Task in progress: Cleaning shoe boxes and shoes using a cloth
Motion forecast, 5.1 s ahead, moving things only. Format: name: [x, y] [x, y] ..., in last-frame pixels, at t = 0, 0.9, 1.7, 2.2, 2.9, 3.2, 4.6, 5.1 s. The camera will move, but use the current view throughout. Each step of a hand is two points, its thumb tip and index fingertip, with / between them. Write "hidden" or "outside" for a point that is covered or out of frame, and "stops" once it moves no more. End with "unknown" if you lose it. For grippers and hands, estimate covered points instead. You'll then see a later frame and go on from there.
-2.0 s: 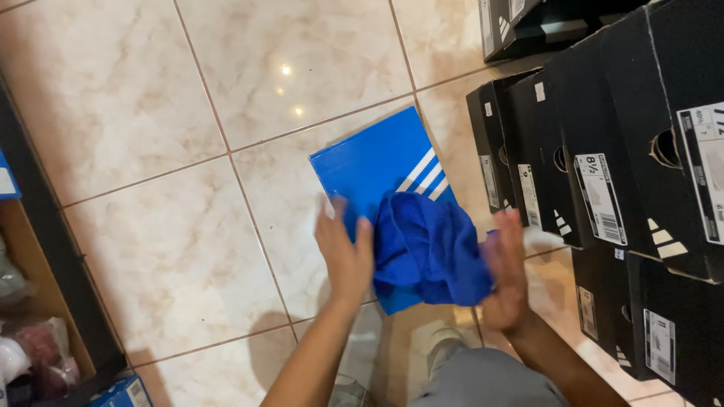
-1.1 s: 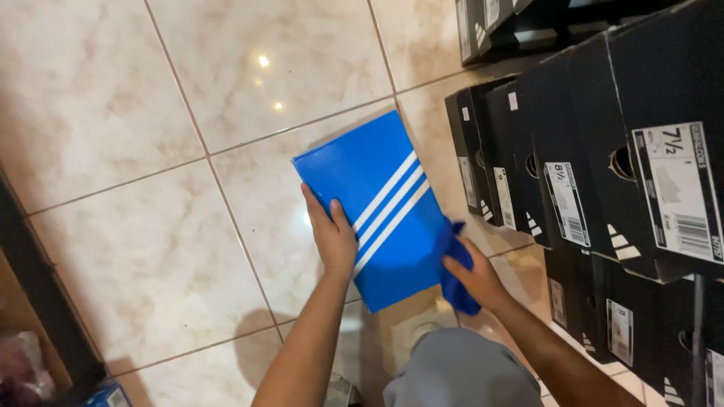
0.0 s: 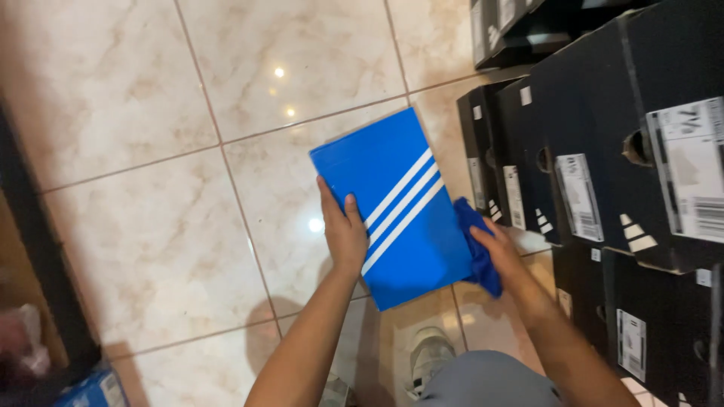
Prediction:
blue Adidas shoe box: [393, 207] [326, 241] [330, 228] [329, 226] [321, 235] [322, 240] [248, 297] outside
blue cloth: [477, 246] [272, 280] [283, 298] [273, 267] [249, 320] [469, 303] hidden hidden
left hand: [349, 193]/[319, 177] [211, 209]/[227, 199] [208, 214]/[237, 212] [207, 215]/[234, 212] [193, 230]/[223, 220] [209, 218]/[250, 179] [157, 314]/[171, 286] unknown
right hand: [466, 230]/[471, 215] [294, 308]/[276, 281] [300, 301]/[285, 293] [291, 266]/[277, 254] [283, 316]/[277, 312] [486, 292]/[469, 276] unknown

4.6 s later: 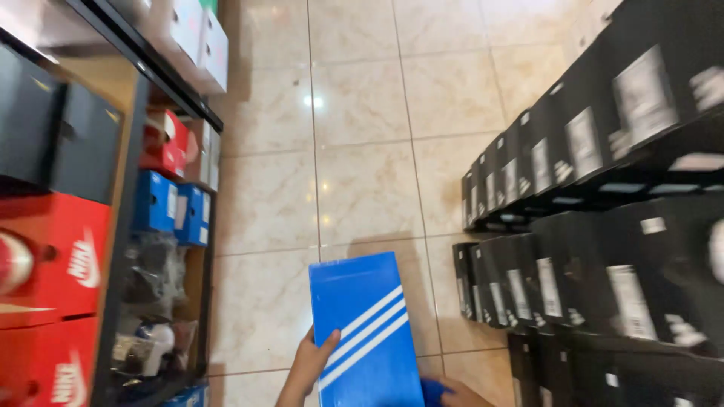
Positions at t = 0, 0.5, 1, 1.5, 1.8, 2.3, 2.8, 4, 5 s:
blue Adidas shoe box: [364, 333] outside outside hidden hidden hidden hidden outside hidden

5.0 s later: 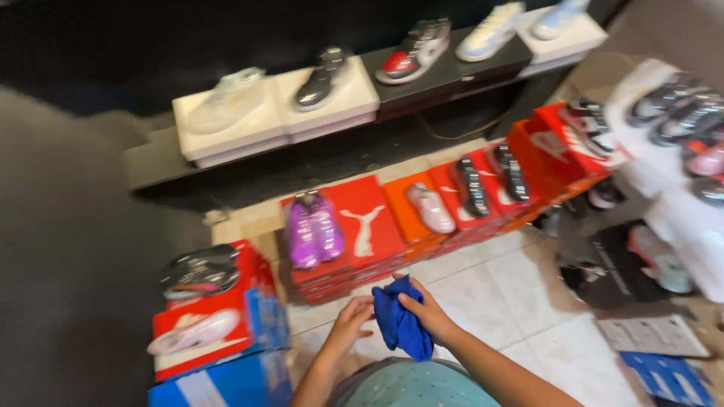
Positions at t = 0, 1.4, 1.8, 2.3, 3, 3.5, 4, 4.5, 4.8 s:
blue cloth: [400, 319] outside outside outside outside outside outside outside outside
left hand: [368, 308]/[374, 301] [706, 183]/[707, 189] outside outside outside outside outside outside outside
right hand: [402, 297]/[396, 279] outside outside outside outside outside outside outside outside

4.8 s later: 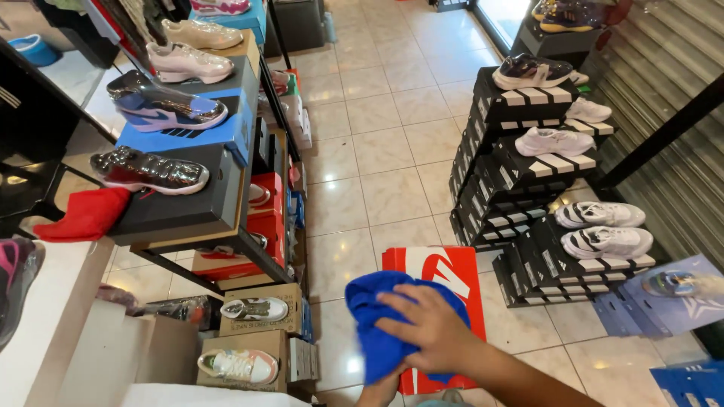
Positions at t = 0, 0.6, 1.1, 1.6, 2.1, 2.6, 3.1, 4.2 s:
blue cloth: [390, 317] [406, 287] [379, 316] [369, 298] [387, 251] [429, 285] [428, 270] [436, 272]
small red Nike shoe box: [438, 305] [402, 312] [373, 275] [354, 270] [399, 312] [373, 290] [382, 283] [436, 352]
left hand: [409, 359]/[403, 310] [391, 342]/[371, 293] [359, 324]/[339, 289] [353, 307]/[327, 281] [376, 330]/[368, 294] [326, 313]/[343, 289] [338, 304]/[344, 279] [401, 375]/[401, 319]
right hand: [403, 334]/[386, 309] [405, 308]/[397, 284] [380, 348]/[368, 322] [370, 316]/[364, 291] [382, 261]/[380, 241] [426, 292]/[427, 269] [428, 275]/[432, 257] [434, 269]/[423, 253]

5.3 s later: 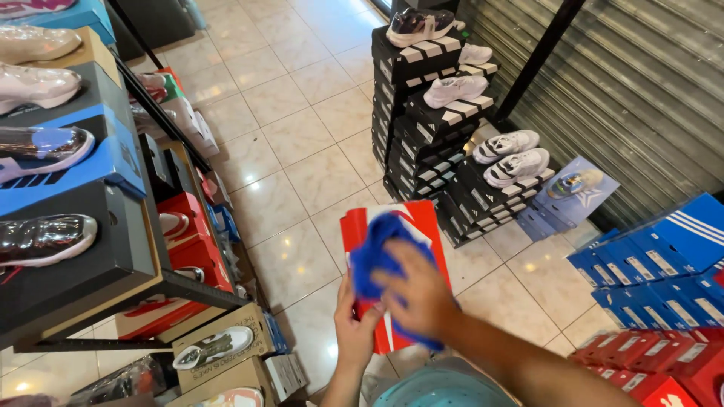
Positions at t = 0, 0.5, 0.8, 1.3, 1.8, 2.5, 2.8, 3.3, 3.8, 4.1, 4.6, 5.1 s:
blue cloth: [382, 260] [420, 290] [495, 249] [590, 195] [613, 156] [665, 156] [722, 105] outside [723, 184] [706, 194] [708, 195] [677, 208]
small red Nike shoe box: [396, 271] [443, 266] [512, 258] [594, 266] [607, 243] [689, 213] [700, 214] [702, 247] outside outside [719, 227] [697, 235]
left hand: [379, 314]/[362, 279] [397, 298]/[403, 282] [483, 269]/[457, 228] [601, 202]/[578, 181] [625, 165]/[607, 155] [650, 189]/[668, 167] [706, 134]/[721, 127] outside [723, 176]/[723, 170] outside outside [714, 216]/[693, 212]
right hand: [391, 290]/[377, 271] [470, 276]/[473, 251] [532, 265]/[527, 254] [653, 272]/[658, 253] [667, 241]/[665, 232] [710, 200]/[689, 192] outside outside outside outside outside [666, 271]/[659, 285]

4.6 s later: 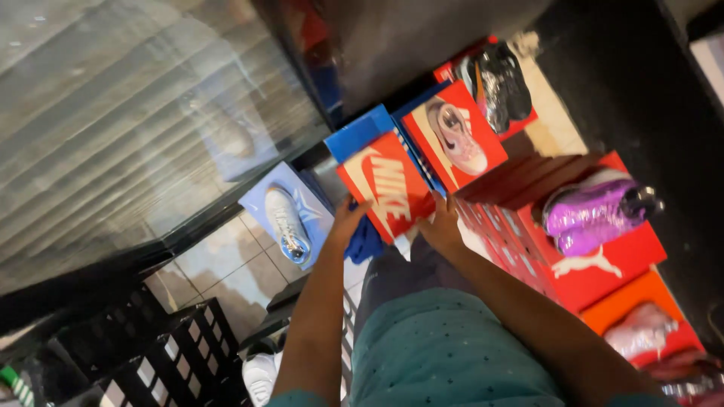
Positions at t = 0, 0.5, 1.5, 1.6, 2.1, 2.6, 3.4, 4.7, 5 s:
blue cloth: [363, 240] [363, 231] [361, 236] [357, 246] [499, 279] outside outside outside outside
left hand: [377, 203]/[363, 192] [373, 191]/[356, 186] [368, 210]/[361, 207] [372, 220]/[367, 216] [514, 273]/[515, 238] outside outside outside outside
right hand: [417, 216]/[432, 190] [434, 243]/[441, 233] [420, 217]/[436, 206] [426, 227]/[440, 214] [516, 257]/[490, 250] outside outside outside outside

